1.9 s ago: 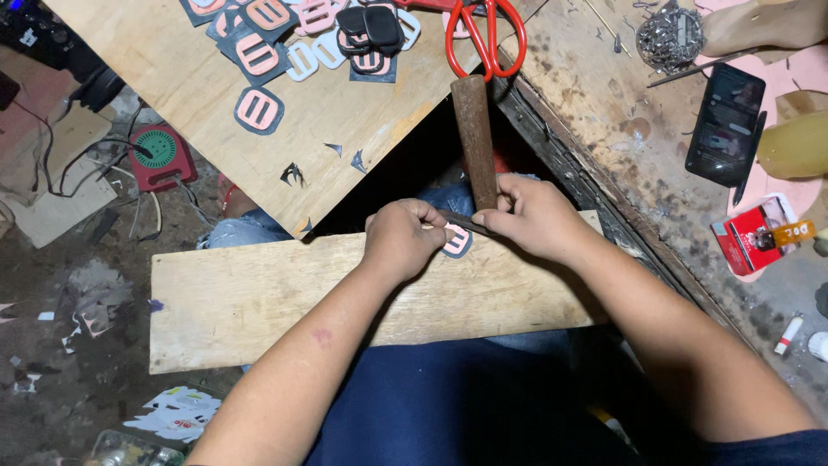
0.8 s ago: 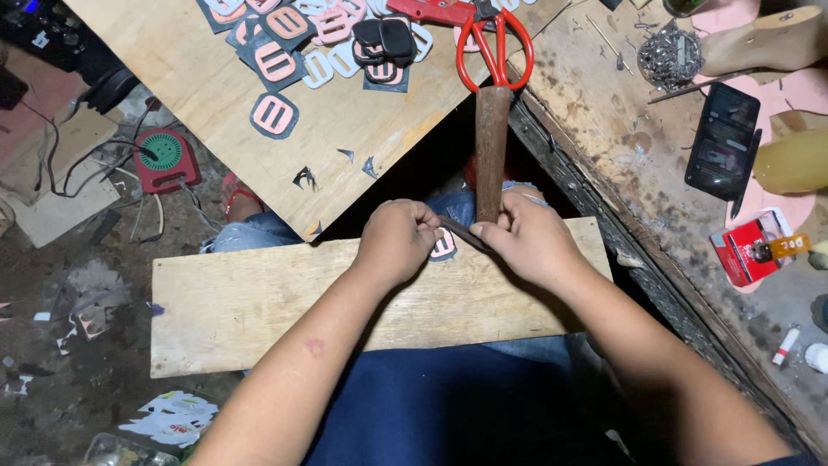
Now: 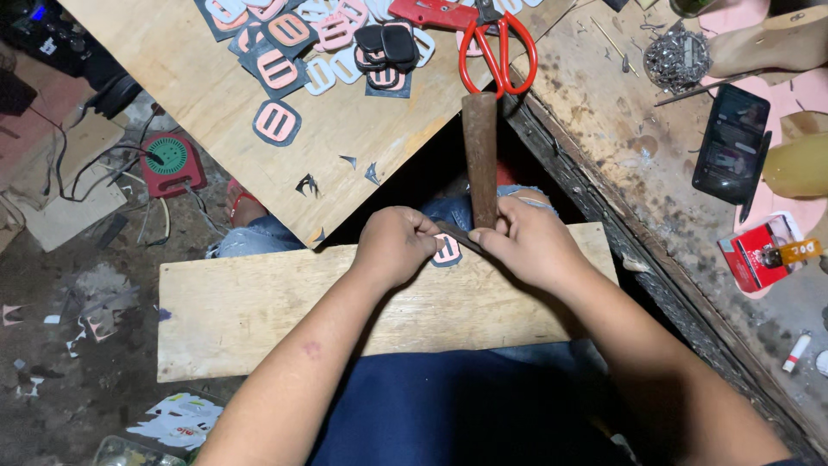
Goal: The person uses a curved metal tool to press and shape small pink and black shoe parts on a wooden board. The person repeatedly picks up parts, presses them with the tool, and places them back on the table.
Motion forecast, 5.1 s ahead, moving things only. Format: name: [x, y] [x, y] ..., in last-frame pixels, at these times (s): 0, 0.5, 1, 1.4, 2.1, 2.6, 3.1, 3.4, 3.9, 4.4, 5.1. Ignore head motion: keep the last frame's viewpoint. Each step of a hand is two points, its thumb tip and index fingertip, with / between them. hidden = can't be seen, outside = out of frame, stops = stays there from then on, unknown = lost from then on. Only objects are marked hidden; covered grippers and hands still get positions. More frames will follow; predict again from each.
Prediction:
wooden-handled hammer with curved metal head: [481, 176] [480, 178] [516, 177] [489, 180] [483, 206] [487, 204] [478, 173] [465, 168] [501, 168] [481, 198] [479, 198]
right hand: [476, 240]/[495, 234] [476, 241]/[492, 235] [488, 238]/[496, 238] [474, 238]/[491, 237] [467, 254]/[486, 248] [469, 256]/[486, 248] [466, 236]/[489, 235] [467, 230]/[493, 226] [486, 234]/[510, 230] [475, 256]/[498, 252] [473, 254]/[495, 249]

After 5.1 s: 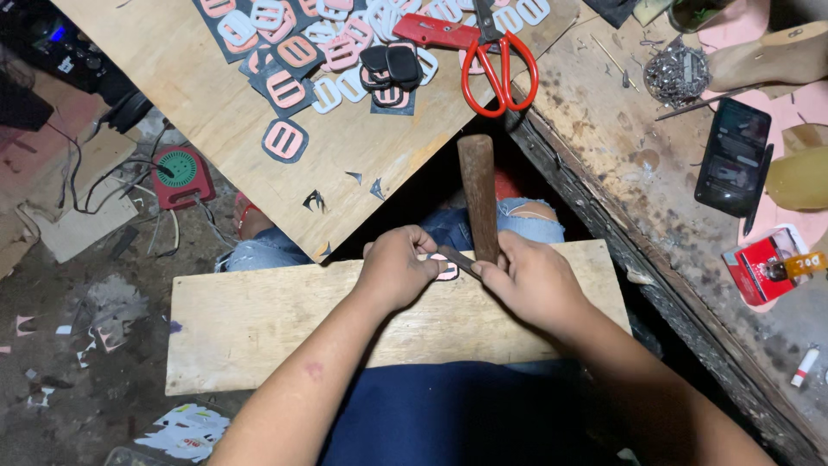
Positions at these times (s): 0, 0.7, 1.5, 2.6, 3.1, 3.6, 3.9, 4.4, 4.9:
wooden-handled hammer with curved metal head: [483, 211] [483, 192] [495, 201] [469, 191] [466, 193] [500, 200] [493, 193] [499, 187] [484, 185]
left hand: [444, 265]/[429, 257] [437, 255]/[427, 248] [437, 253]/[429, 254] [438, 256]/[431, 254] [438, 255]/[432, 254] [450, 265]/[439, 257] [450, 262]/[443, 250] [443, 247]/[440, 246] [447, 254]/[442, 249]
right hand: [477, 267]/[499, 261] [475, 252]/[492, 246] [479, 260]/[493, 261] [475, 250]/[495, 243] [472, 252]/[499, 246] [485, 258]/[496, 255] [485, 251]/[509, 252] [489, 247]/[511, 246] [480, 241]/[507, 243]

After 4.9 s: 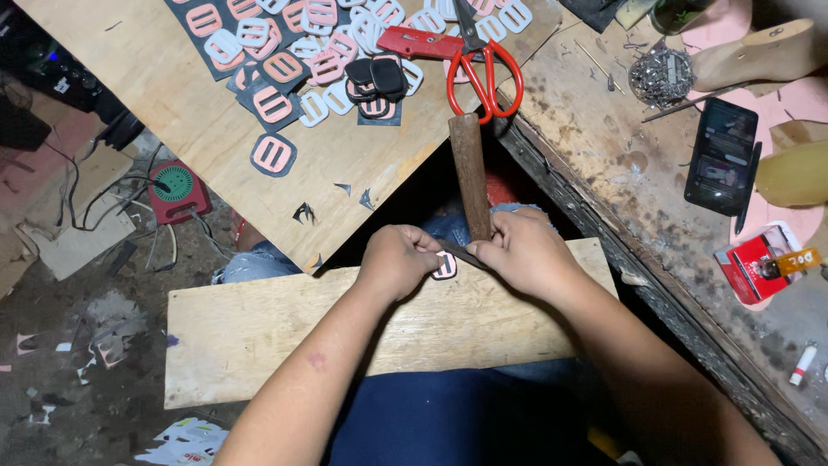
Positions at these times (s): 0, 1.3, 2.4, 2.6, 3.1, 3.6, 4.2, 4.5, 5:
wooden-handled hammer with curved metal head: [475, 192] [474, 208] [484, 205] [481, 223] [475, 212] [473, 208] [436, 214] [430, 240] [443, 242]
left hand: [441, 261]/[436, 256] [431, 262]/[427, 263] [434, 261]/[429, 262] [435, 263]/[429, 264] [433, 266]/[428, 268] [438, 271]/[425, 267] [436, 276]/[423, 269] [438, 277]/[422, 269] [438, 279]/[421, 278]
right hand: [473, 247]/[500, 249] [469, 268]/[482, 262] [467, 264]/[483, 265] [470, 276]/[489, 273] [469, 269]/[486, 268] [470, 266]/[488, 262] [463, 261]/[482, 247] [474, 276]/[488, 256] [480, 279]/[492, 261]

